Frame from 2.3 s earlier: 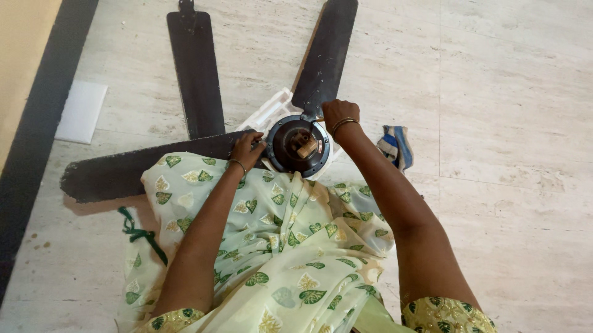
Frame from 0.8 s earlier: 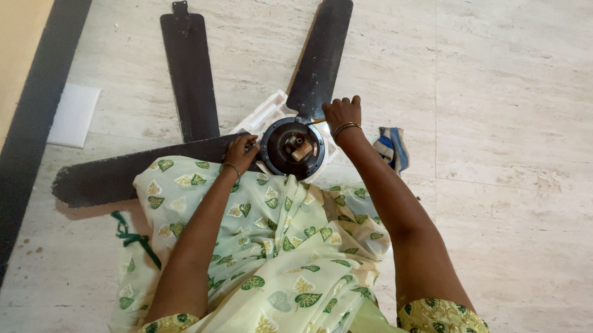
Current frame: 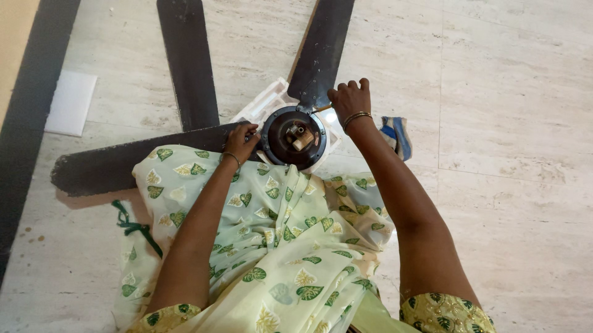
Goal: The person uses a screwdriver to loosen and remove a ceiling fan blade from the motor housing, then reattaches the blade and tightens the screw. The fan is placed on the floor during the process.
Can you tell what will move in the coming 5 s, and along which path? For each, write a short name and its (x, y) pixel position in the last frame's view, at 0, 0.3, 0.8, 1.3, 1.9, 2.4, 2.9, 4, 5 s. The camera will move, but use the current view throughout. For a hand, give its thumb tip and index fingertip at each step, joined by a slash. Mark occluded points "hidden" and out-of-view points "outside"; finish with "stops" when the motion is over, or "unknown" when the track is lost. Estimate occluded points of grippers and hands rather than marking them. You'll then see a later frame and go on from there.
green-handled screwdriver: (331, 105) (329, 104) (327, 101) (332, 91) (323, 99) (316, 109) (317, 101) (318, 106) (324, 99)
right hand: (339, 100)/(336, 102) (336, 99)/(333, 101) (336, 96)/(332, 97) (338, 85)/(336, 90) (330, 97)/(331, 99) (315, 104)/(317, 107) (311, 103)/(317, 103) (315, 109)/(319, 110) (313, 110)/(319, 101)

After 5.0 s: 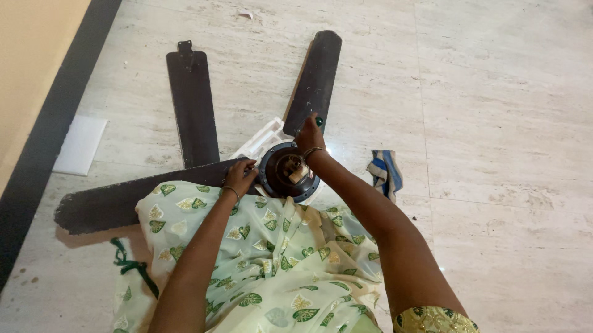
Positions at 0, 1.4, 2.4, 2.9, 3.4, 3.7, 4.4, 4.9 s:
green-handled screwdriver: (315, 130) (324, 137) (320, 142) (320, 141) (320, 138) (319, 141) stops
right hand: (305, 139)/(311, 131) (322, 136)/(323, 140) (325, 142)/(324, 142) (324, 143)/(324, 141) (325, 143)/(323, 140) (322, 144)/(321, 141) stops

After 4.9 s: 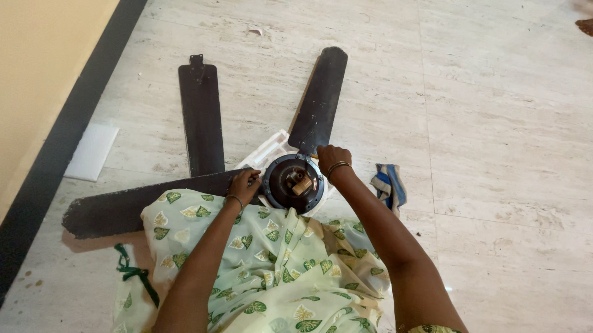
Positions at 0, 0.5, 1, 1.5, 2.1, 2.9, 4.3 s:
left hand: (260, 180)/(259, 174) (259, 180)/(259, 173) (259, 180)/(260, 173) (262, 182)/(262, 174) (272, 185)/(264, 176) stops
right hand: (324, 157)/(323, 156) (321, 165)/(319, 162) (316, 167)/(318, 167) (323, 168)/(326, 162) (332, 156)/(334, 147) (332, 159)/(336, 151) (326, 158)/(328, 154)

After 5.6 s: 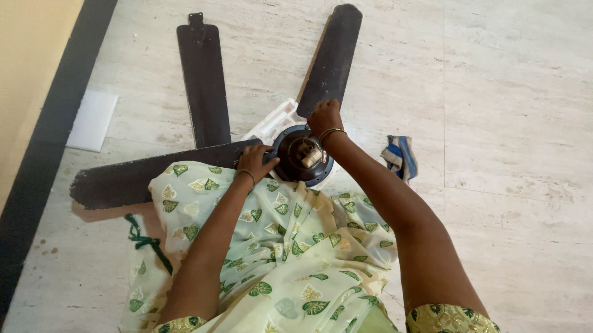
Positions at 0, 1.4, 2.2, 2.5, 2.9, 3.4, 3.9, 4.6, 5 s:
right hand: (318, 122)/(321, 121) (323, 124)/(328, 116) (326, 116)/(330, 119) (324, 116)/(328, 119) (327, 112)/(327, 113) (324, 120)/(324, 118) (325, 125)/(325, 120) (328, 125)/(330, 120) (324, 118)/(326, 121)

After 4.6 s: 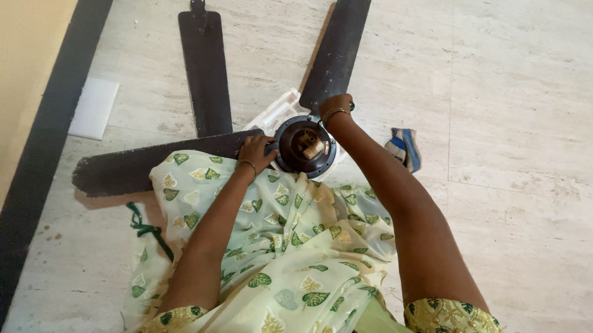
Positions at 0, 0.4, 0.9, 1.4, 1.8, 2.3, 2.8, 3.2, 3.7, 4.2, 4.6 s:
green-handled screwdriver: (334, 112) (324, 110) (322, 109) (325, 111) (322, 110) (323, 110) (322, 110) (330, 105) (328, 103) (316, 109) (320, 101)
right hand: (331, 116)/(333, 111) (328, 108)/(329, 111) (327, 108)/(328, 112) (331, 108)/(334, 110) (326, 109)/(331, 113) (329, 107)/(332, 112) (326, 110)/(330, 112) (335, 98)/(338, 100) (334, 100)/(339, 101) (311, 108)/(311, 110) (319, 102)/(322, 103)

